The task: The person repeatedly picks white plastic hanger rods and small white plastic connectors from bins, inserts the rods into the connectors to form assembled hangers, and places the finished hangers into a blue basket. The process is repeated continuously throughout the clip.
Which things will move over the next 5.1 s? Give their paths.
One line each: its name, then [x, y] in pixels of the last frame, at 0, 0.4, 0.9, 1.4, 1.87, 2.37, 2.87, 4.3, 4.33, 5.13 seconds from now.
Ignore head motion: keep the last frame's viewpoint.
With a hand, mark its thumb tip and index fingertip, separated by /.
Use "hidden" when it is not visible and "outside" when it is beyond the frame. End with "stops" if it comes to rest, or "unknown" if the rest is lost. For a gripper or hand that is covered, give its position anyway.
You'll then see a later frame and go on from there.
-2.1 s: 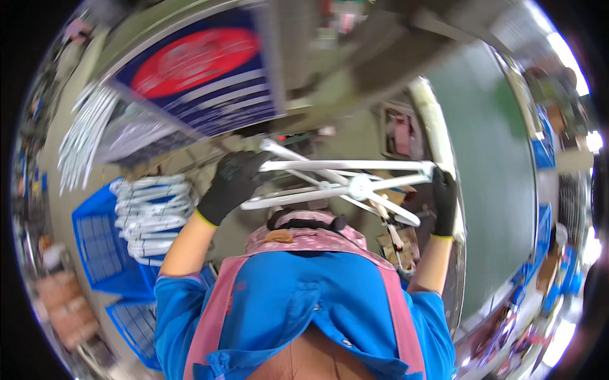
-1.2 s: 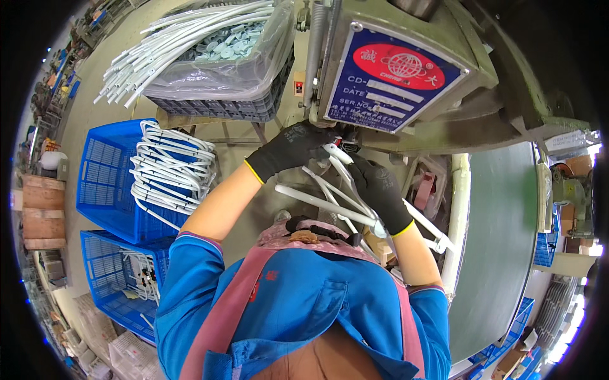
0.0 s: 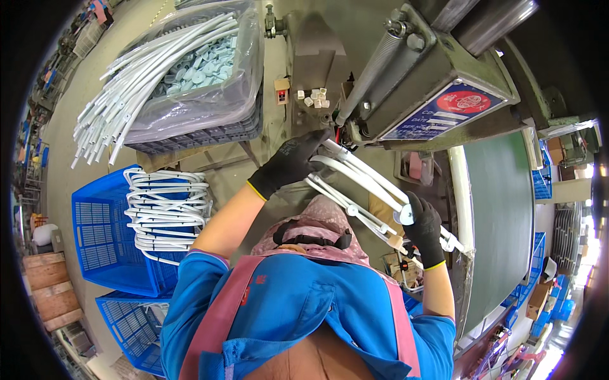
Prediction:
assembled white folding tube frame: [379, 195] [380, 195] [378, 214] [525, 172] [512, 152] hidden hidden hidden hidden hidden
curved white tube frame with black and orange fittings: hidden hidden hidden hidden [229, 346] [229, 346] [229, 346] [221, 352] [222, 351] [230, 358]
white U-shaped tube with square end brackets: [157, 256] [157, 256] [157, 256] [157, 256] [157, 256] [157, 256] [157, 256] [189, 269] [189, 271] [202, 296]
left hand: [321, 164]/[328, 130] [319, 163]/[330, 130] [284, 246]/[286, 233] [446, 175]/[458, 142] [287, 273]/[281, 276] [295, 329]/[296, 329] [243, 334]/[244, 332] [214, 363]/[214, 360] [217, 363]/[217, 361] [244, 377]/[244, 375]
right hand: [404, 215]/[408, 195] [405, 218]/[409, 195] [387, 214]/[377, 204] [535, 197]/[536, 180] [406, 200]/[402, 186] [293, 271]/[283, 263] [214, 271]/[212, 264] [168, 260]/[166, 260] [168, 262]/[166, 262] [128, 271]/[136, 277]

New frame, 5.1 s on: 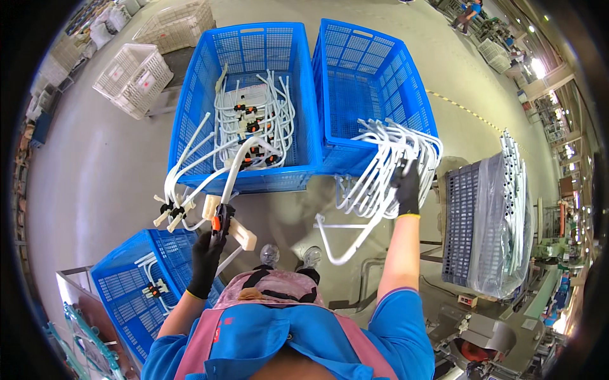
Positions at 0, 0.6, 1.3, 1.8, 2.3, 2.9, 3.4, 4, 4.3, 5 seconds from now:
curved white tube frame with black and orange fittings: [226, 204] [230, 191] [354, 271] [380, 323] [402, 313] [403, 315] [403, 317] [392, 338] [386, 345] [407, 336]
white U-shaped tube with square end brackets: [362, 233] [405, 276] [368, 335] [382, 360] [412, 331] [417, 319] [420, 320] [403, 351] [396, 361] [415, 352]
round white plastic connector: hidden hidden hidden hidden hidden hidden [512, 265] [452, 356] stops
left hand: [220, 239]/[220, 238] [213, 236]/[213, 231] [314, 287]/[313, 284] [392, 308]/[399, 305] [494, 242]/[494, 231] [489, 251]/[488, 245] [505, 271]/[509, 268] [446, 351]/[452, 356] [433, 347]/[443, 355] [447, 335]/[456, 328]
right hand: [416, 157]/[399, 157] [430, 315]/[431, 314] [364, 370]/[369, 369] outside [409, 361]/[414, 356] [410, 362]/[415, 356] [412, 362]/[415, 359] [399, 379]/[400, 379] outside outside/[418, 373]

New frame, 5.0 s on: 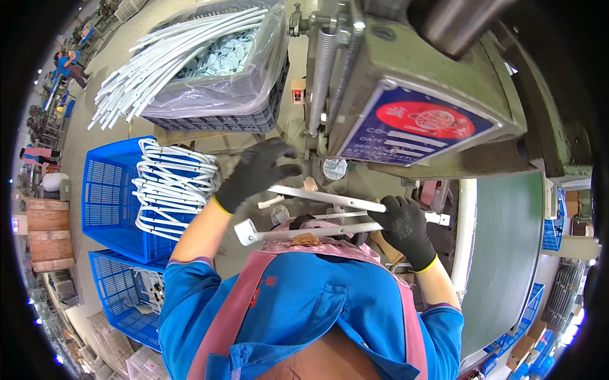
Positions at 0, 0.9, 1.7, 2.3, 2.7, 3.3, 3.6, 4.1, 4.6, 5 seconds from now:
curved white tube frame with black and orange fittings: [325, 199] [303, 167] [300, 173] [305, 168] [304, 165] [292, 165] [293, 167] [302, 166] [309, 173] [317, 170]
white U-shaped tube with square end brackets: [314, 231] [302, 194] [321, 173] [338, 166] [340, 164] [339, 158] [338, 158] [331, 157] [336, 163] [339, 168]
round white plastic connector: hidden hidden hidden hidden hidden [296, 226] [304, 230] [317, 198] [332, 161] [339, 166]
left hand: [297, 177]/[295, 152] [266, 162]/[264, 152] [260, 157]/[262, 151] [262, 163]/[263, 158] [262, 164]/[263, 158] [302, 230]/[311, 217] [313, 242]/[316, 213] [310, 268]/[325, 250] [339, 181]/[334, 150] [339, 184]/[347, 154]
right hand: [384, 220]/[371, 212] [368, 197]/[358, 182] [365, 199]/[366, 180] [373, 183]/[377, 168] [363, 218]/[367, 187] [357, 214]/[362, 187] [359, 212]/[362, 184] [360, 207]/[359, 179] [362, 206]/[359, 178] [364, 207]/[364, 183]

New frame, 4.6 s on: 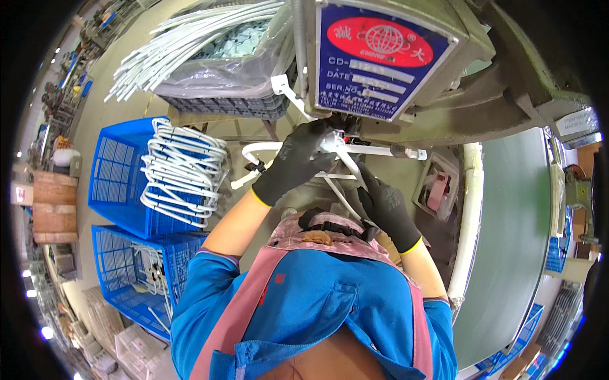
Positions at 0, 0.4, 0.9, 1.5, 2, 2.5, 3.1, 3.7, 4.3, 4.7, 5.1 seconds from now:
curved white tube frame with black and orange fittings: [309, 154] [318, 152] [317, 152] [321, 153] [316, 148] [287, 177] [287, 173] [283, 175] [277, 180] [268, 188] [279, 183]
white U-shaped tube with square end brackets: [338, 147] [341, 152] [338, 148] [341, 148] [338, 145] [276, 188] [273, 190] [265, 191] [269, 184] [278, 185] [272, 187]
round white plastic connector: [332, 142] [340, 148] [343, 152] [345, 154] [344, 148] [261, 186] [257, 189] [251, 189] [269, 184] [280, 186] [272, 187]
left hand: [337, 161]/[335, 132] [339, 167]/[349, 138] [319, 159]/[324, 122] [319, 152]/[329, 124] [315, 158]/[318, 121] [251, 197]/[242, 176] [247, 204]/[235, 184] [239, 202]/[231, 182] [244, 198]/[241, 172] [191, 59]/[189, 52] [192, 53]/[188, 48]
right hand: [361, 193]/[361, 164] [363, 194]/[365, 169] [383, 203]/[389, 194] [387, 200]/[391, 194] [390, 196]/[402, 186] [370, 152]/[364, 157] [352, 147]/[351, 145] [353, 152]/[351, 160] [361, 149]/[354, 152] [375, 173]/[372, 167] [380, 197]/[378, 191]

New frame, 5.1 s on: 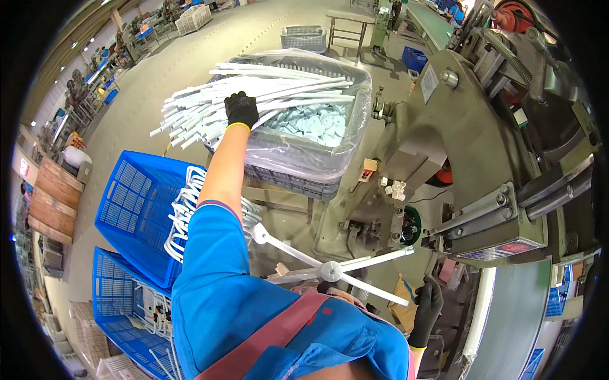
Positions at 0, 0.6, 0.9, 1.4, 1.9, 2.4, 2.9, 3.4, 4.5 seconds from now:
curved white tube frame with black and orange fittings: [338, 269] [323, 280] [339, 273] [334, 265] [317, 266] [332, 269] [352, 266] [347, 268] [350, 253]
white U-shaped tube with square end brackets: [331, 272] [329, 272] [336, 274] [329, 267] [329, 262] [326, 271] [340, 280] [336, 283] [336, 254]
round white plastic connector: [331, 272] [332, 273] [331, 270] [324, 264] [325, 261] [322, 269] [325, 272] [320, 276] [320, 251]
long white rod: [257, 98] [241, 186] [296, 233] [332, 238] [347, 257] [343, 253] [350, 240] [345, 242] [350, 245]
left hand: [257, 113]/[252, 106] [325, 233]/[333, 227] [296, 233]/[298, 216] [258, 225]/[243, 219] [246, 220]/[253, 210] [248, 219]/[262, 218] [328, 239]/[327, 226] [331, 243]/[328, 236] [305, 258]/[321, 233]
right hand: [428, 285]/[425, 279] [357, 268]/[359, 246] [385, 276]/[387, 259] [414, 291]/[416, 283] [430, 298]/[433, 292] [414, 281]/[413, 273] [414, 255]/[412, 241] [409, 255]/[411, 239] [403, 252]/[402, 248]

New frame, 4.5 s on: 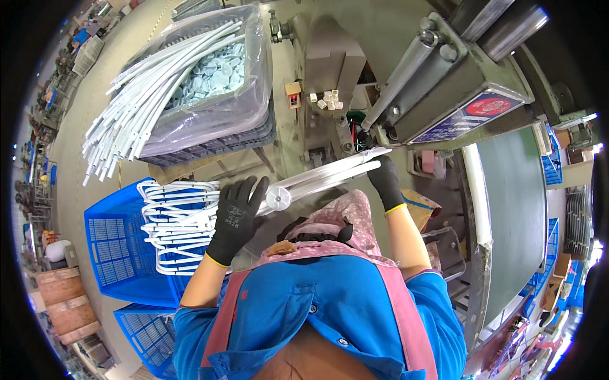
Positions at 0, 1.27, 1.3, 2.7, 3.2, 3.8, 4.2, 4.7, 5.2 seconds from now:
curved white tube frame with black and orange fittings: [309, 185] [314, 208] [308, 207] [330, 215] [336, 225] [359, 206] [350, 198] [328, 176] [327, 179]
white U-shaped tube with square end brackets: [295, 193] [312, 200] [308, 202] [330, 221] [339, 229] [361, 216] [351, 201] [330, 180] [325, 175]
long white rod: [304, 178] [306, 202] [299, 202] [328, 209] [339, 216] [356, 206] [343, 193] [320, 168] [319, 169]
round white plastic connector: hidden hidden hidden hidden [225, 61] [367, 158] [360, 158] stops
left hand: [264, 212]/[264, 181] [224, 177]/[219, 170] [210, 173]/[206, 167] [210, 74]/[211, 73] [232, 65]/[234, 61] [368, 164]/[361, 146] [316, 175]/[305, 163] [269, 183]/[271, 183] [271, 178]/[266, 175]
right hand: [367, 161]/[365, 157] [390, 205]/[398, 186] [397, 207]/[406, 189] [389, 252]/[391, 245] [384, 252]/[391, 240] [401, 215]/[393, 198] [396, 184]/[383, 167] [381, 157]/[370, 143] [383, 156]/[371, 133]

